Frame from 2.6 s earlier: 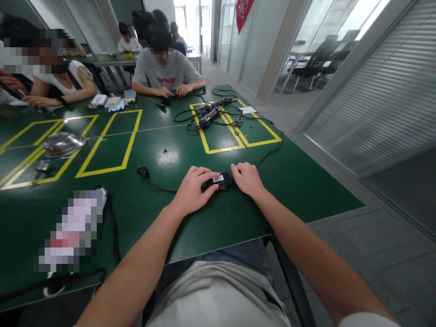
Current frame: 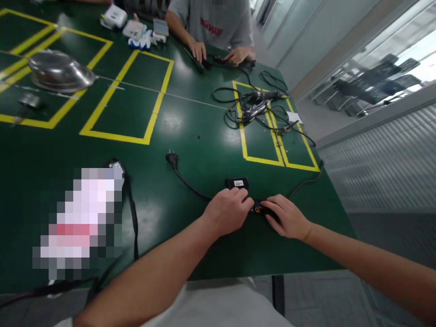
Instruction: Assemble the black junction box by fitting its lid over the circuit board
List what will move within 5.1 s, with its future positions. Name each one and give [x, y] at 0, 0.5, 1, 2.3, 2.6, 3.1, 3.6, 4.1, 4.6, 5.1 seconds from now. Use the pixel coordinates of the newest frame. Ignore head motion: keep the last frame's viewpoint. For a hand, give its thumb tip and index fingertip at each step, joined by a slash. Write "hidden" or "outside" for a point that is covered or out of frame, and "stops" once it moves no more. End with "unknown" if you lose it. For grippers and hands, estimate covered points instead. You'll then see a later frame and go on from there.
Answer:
black junction box lid with white label: [237, 183] [237, 183] [237, 183] [237, 183] [232, 178] [248, 200] [247, 199] [239, 183] stops
left hand: [247, 206]/[244, 208] [252, 214]/[248, 216] [246, 212]/[242, 217] [236, 199]/[236, 199] [230, 184]/[235, 173] [244, 206]/[253, 194] [246, 205]/[252, 194] [235, 189]/[231, 188] [233, 199]/[238, 200] [235, 191]/[237, 192]
right hand: [267, 213]/[255, 204] [272, 218]/[260, 216] [269, 213]/[263, 209] [261, 206]/[257, 207] [259, 203]/[255, 202] [257, 202]/[254, 201] [257, 201]/[254, 200] [261, 202]/[254, 200] stops

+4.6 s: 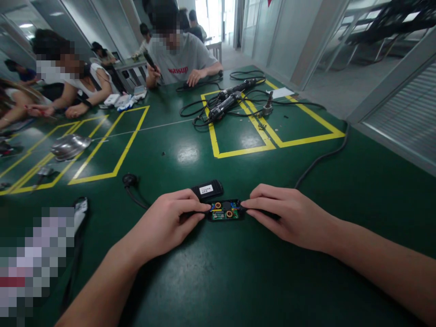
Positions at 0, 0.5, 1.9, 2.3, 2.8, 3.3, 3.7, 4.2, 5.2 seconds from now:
black junction box lid with white label: [206, 190] [206, 188] [217, 196] [212, 194] stops
left hand: [202, 213]/[213, 213] [199, 201]/[208, 203] [208, 206]/[217, 193] [206, 212]/[215, 205] [202, 223]/[216, 225] [201, 219]/[219, 215] [199, 220]/[217, 218] [202, 217]/[219, 214] [203, 197]/[212, 189]
right hand: [250, 210]/[238, 211] [249, 211]/[239, 212] [250, 211]/[246, 212] [253, 211]/[241, 210] [260, 216]/[236, 212] [258, 218]/[235, 213] [257, 218]/[237, 216] [250, 218]/[236, 217] [250, 205]/[235, 200]

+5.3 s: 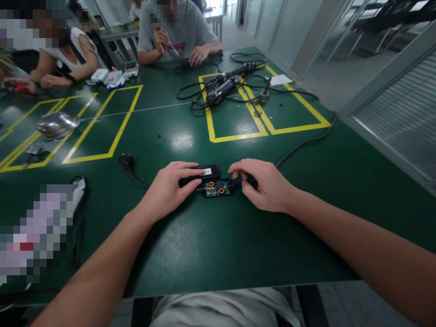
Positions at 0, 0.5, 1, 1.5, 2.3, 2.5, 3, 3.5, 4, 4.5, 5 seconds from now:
black junction box lid with white label: [206, 172] [220, 186] [212, 176] [199, 168] [199, 168] [199, 168] [199, 167] [204, 167] [217, 188] [204, 172] [203, 172]
left hand: [200, 180]/[206, 173] [208, 193]/[218, 183] [203, 184]/[208, 170] [196, 193]/[201, 186] [198, 191]/[204, 191] [197, 191]/[202, 191] [200, 186]/[204, 188] [199, 177]/[203, 162] [212, 195]/[221, 187] [195, 182]/[198, 181] [194, 194]/[202, 192]
right hand: [242, 184]/[229, 178] [244, 189]/[228, 174] [239, 188]/[230, 180] [239, 188]/[227, 187] [240, 188]/[228, 189] [240, 189]/[228, 189] [239, 189]/[231, 192] [241, 192]/[232, 180] [242, 194]/[232, 181] [243, 191]/[234, 188] [240, 192]/[237, 189]

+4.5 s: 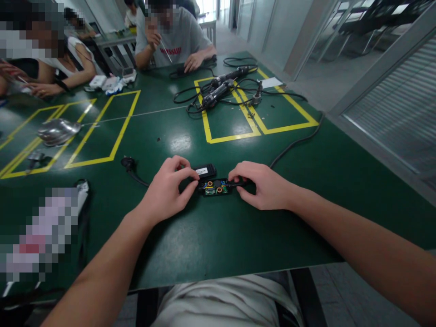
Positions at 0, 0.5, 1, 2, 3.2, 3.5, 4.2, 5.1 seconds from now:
black junction box lid with white label: [202, 172] [202, 172] [202, 172] [203, 171] [213, 184] [213, 183] [198, 169] [198, 169]
left hand: [195, 181]/[197, 180] [194, 192]/[201, 191] [196, 189]/[203, 191] [193, 178]/[203, 174] [204, 190]/[217, 184] [206, 189]/[214, 181] [189, 192]/[194, 189] [191, 189]/[198, 187]
right hand: [240, 188]/[231, 185] [237, 189]/[234, 186] [234, 188]/[231, 185] [235, 185]/[240, 188] [239, 177]/[243, 181] [235, 183]/[236, 183] [234, 183]/[222, 184] [235, 185]/[223, 185]

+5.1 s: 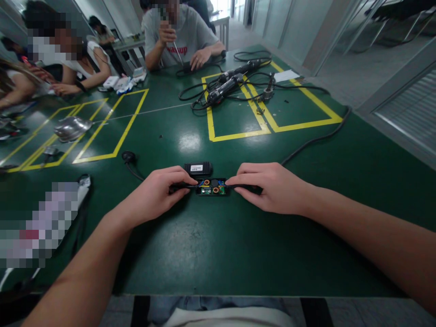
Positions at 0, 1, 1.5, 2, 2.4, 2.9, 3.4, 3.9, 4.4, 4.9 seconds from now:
black junction box lid with white label: [198, 169] [201, 171] [211, 181] [198, 168] [198, 169] [198, 169] [198, 169] [194, 166] [209, 182] [211, 182]
left hand: [188, 189]/[197, 188] [196, 178]/[201, 167] [206, 189]/[216, 180] [190, 173]/[194, 170] [190, 188]/[194, 185] [192, 187]/[199, 185] [192, 186]/[198, 186] [190, 174]/[191, 165] [199, 189]/[207, 179] [201, 190]/[210, 179]
right hand: [237, 188]/[224, 188] [232, 185]/[228, 185] [232, 183]/[229, 184] [232, 184]/[223, 181] [233, 184]/[221, 182] [234, 183]/[223, 181] [234, 184]/[224, 185] [232, 184]/[218, 172] [234, 185]/[222, 170] [233, 187]/[220, 178]

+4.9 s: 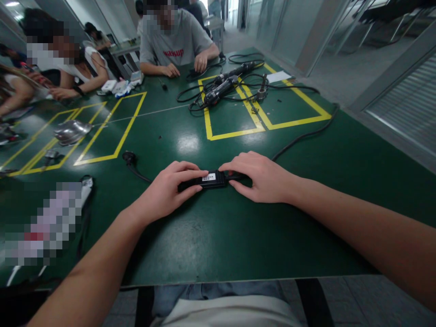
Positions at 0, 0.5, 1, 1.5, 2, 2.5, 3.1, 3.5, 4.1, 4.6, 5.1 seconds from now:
black junction box lid with white label: [209, 178] [195, 165] [197, 165] [197, 165] [197, 164] [195, 159] [209, 178] [210, 178] [209, 178] [193, 163] [194, 163]
left hand: [200, 186]/[209, 176] [188, 171]/[189, 162] [192, 186]/[196, 185] [191, 182]/[197, 182] [191, 170]/[199, 163] [188, 169]/[193, 154] [202, 186]/[214, 176] [201, 187]/[216, 177] [202, 188]/[210, 171] [187, 170]/[190, 157] [191, 185]/[198, 183]
right hand: [231, 183]/[218, 174] [231, 181]/[220, 170] [234, 179]/[223, 179] [234, 179]/[223, 178] [234, 180]/[225, 179] [233, 180]/[227, 178] [233, 180]/[229, 180] [233, 180]/[230, 179] [231, 180]/[227, 178] [235, 180]/[222, 174] [236, 180]/[222, 179]

